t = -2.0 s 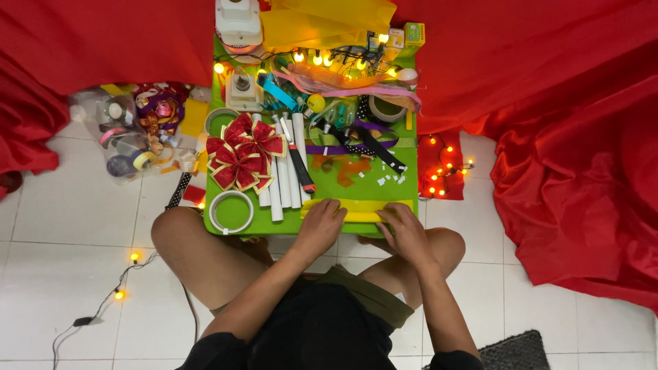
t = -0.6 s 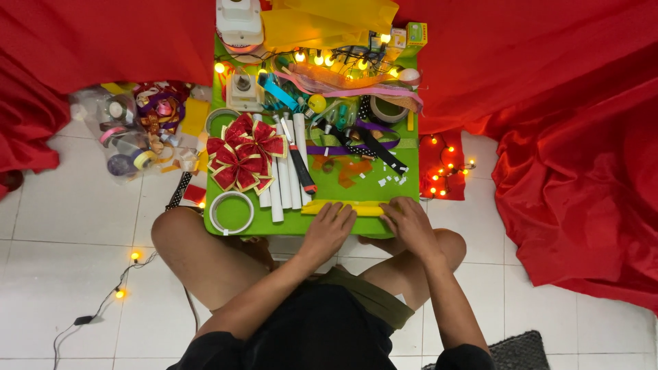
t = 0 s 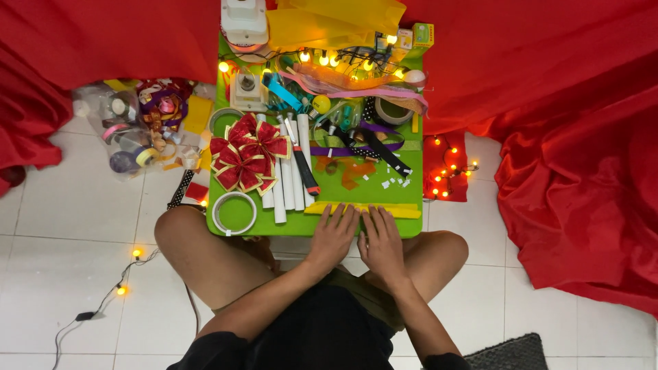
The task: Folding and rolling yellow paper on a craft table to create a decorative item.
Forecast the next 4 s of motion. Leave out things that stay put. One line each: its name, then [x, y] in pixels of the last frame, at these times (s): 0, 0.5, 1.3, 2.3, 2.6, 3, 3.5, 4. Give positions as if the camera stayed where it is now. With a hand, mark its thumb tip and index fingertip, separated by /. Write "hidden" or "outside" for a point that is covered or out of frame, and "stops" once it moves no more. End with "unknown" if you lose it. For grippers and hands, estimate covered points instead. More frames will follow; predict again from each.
yellow paper roll: [363, 210] [362, 205] [369, 195] [317, 198] [317, 202] [317, 203] [315, 204] [319, 209]
left hand: [349, 224]/[358, 210] [346, 213]/[356, 197] [353, 202]/[356, 187] [322, 206]/[326, 194] [317, 202]/[323, 188] [320, 199]/[323, 190] [305, 192]/[314, 180] [312, 199]/[321, 188]
right hand: [362, 232]/[362, 211] [363, 220]/[360, 198] [410, 222]/[438, 206] [336, 243]/[334, 227] [336, 246]/[334, 229] [332, 236]/[330, 220] [324, 224]/[320, 214] [325, 218]/[318, 217]

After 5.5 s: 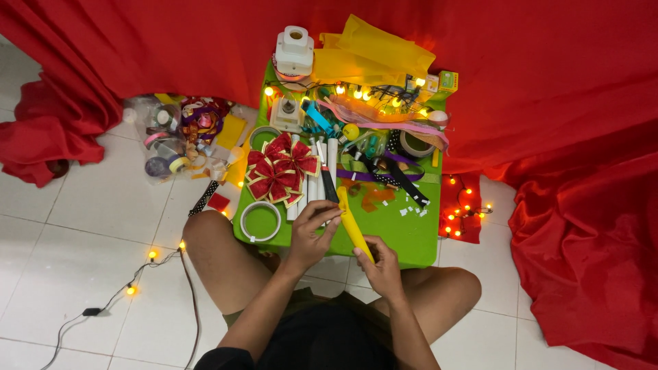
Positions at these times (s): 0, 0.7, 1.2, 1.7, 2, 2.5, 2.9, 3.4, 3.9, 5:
yellow paper roll: [355, 232] [360, 235] [357, 237] [356, 238] [356, 238] [359, 243] [359, 246] [362, 243] [360, 245] [369, 250]
left hand: [339, 216]/[343, 207] [346, 220]/[345, 221] [339, 216]/[330, 207] [340, 227]/[341, 219] [341, 231]/[341, 221] [337, 232]/[342, 231] [336, 227]/[336, 222] [347, 241]/[347, 229] [344, 243]/[340, 235] [356, 244]/[350, 237]
right hand: [357, 251]/[356, 239] [363, 250]/[364, 239] [361, 254]/[364, 242] [362, 254]/[366, 243] [362, 254]/[365, 243] [362, 257]/[365, 246] [361, 259]/[363, 247] [363, 255]/[366, 244] [362, 257]/[365, 246] [368, 263]/[365, 251]

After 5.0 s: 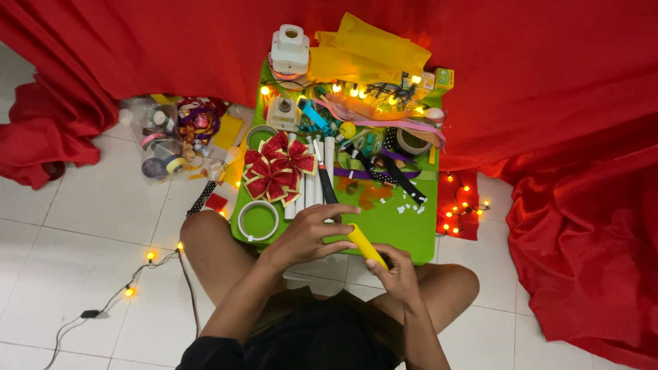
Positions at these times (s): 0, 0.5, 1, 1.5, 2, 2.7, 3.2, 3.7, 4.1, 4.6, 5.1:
yellow paper roll: [367, 249] [363, 247] [361, 225] [391, 230] [392, 230] [371, 234] [372, 236] [366, 243] [368, 245] stops
left hand: [354, 243]/[349, 235] [351, 245]/[342, 237] [327, 218]/[322, 213] [339, 234]/[340, 236] [344, 240]/[346, 237] [364, 232]/[364, 219] [370, 236]/[363, 229] [355, 233]/[348, 223] [354, 236]/[355, 231] [360, 251]/[364, 240] [356, 249]/[355, 241]
right hand: [367, 261]/[364, 249] [367, 262]/[367, 248] [382, 249]/[401, 222] [382, 232]/[384, 214] [379, 238]/[382, 222] [363, 245]/[368, 229] [367, 245]/[369, 228] [364, 251]/[363, 233] [366, 252]/[365, 235] [368, 255]/[367, 236] [363, 257]/[363, 239]

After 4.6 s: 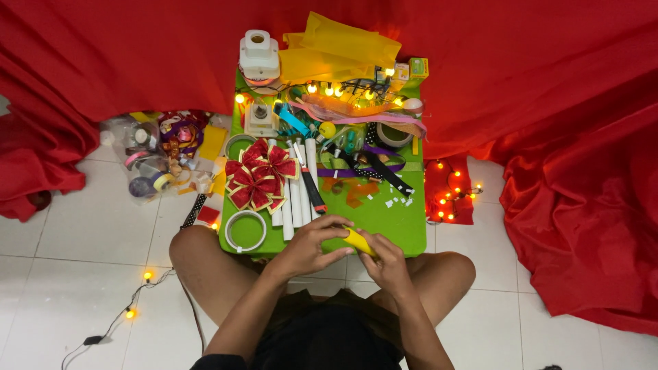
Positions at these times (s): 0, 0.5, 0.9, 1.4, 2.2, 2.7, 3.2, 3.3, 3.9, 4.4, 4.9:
yellow paper roll: [360, 243] [358, 246] [352, 249] [349, 254] [337, 264] [337, 262] [346, 249] [355, 248] [356, 231] stops
left hand: [348, 250]/[351, 237] [346, 247]/[343, 239] [341, 252]/[338, 250] [335, 257]/[331, 257] [322, 270]/[318, 265] [323, 263]/[320, 257] [325, 247]/[321, 230] [324, 245]/[322, 230] [323, 244]/[324, 229] [322, 248]/[324, 232] [326, 248]/[328, 233]
right hand: [360, 251]/[356, 233] [355, 253]/[352, 236] [351, 257]/[347, 240] [348, 262]/[342, 245] [338, 273]/[328, 256] [336, 271]/[329, 252] [339, 258]/[341, 238] [350, 244]/[350, 230] [375, 227]/[369, 221] [354, 234]/[366, 218] [379, 228]/[371, 224]

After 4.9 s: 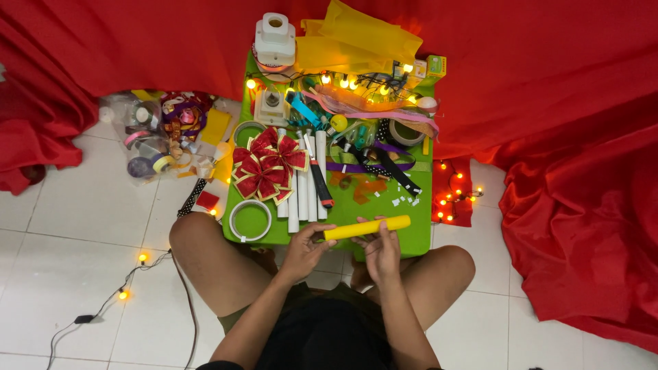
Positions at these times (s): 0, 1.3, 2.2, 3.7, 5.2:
yellow paper roll: [366, 228] [315, 231] [317, 251] [333, 259] [325, 232]
small orange tape piece: hidden hidden [353, 193] [359, 224] [330, 226]
left hand: [333, 240]/[335, 225] [306, 225]/[307, 205] [328, 243]/[335, 230] [345, 253]/[354, 243] [317, 233]/[318, 224]
right hand: [387, 223]/[379, 219] [339, 248]/[335, 238] [358, 201]/[355, 197] [365, 229]/[362, 212] [345, 252]/[341, 231]

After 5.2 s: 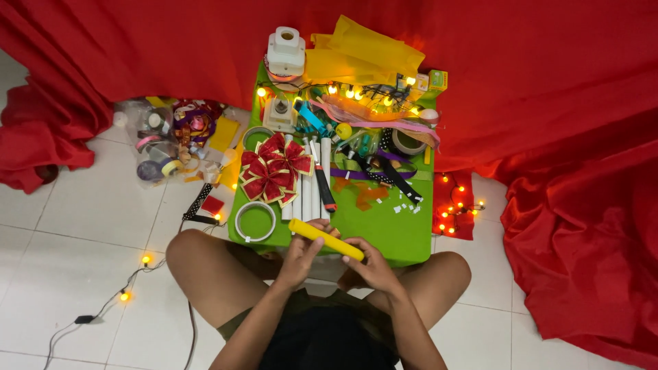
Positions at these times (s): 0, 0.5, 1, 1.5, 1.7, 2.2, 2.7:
yellow paper roll: [327, 239] [355, 245] [369, 246] [372, 239] stops
black ribbon strip: [400, 182] [400, 182] [400, 182] [400, 182] [400, 182] [400, 182] [388, 166]
left hand: [320, 238]/[321, 231] [332, 253]/[332, 240] [339, 256]/[342, 244] [335, 248]/[340, 241] [336, 247]/[342, 242] [344, 249]/[348, 248] [343, 249]/[346, 249]
right hand: [345, 260]/[343, 240] [375, 251]/[372, 236] [389, 253]/[385, 240] [393, 251]/[390, 236] [391, 253]/[388, 235] [374, 203]/[375, 196] [389, 169]/[388, 155]

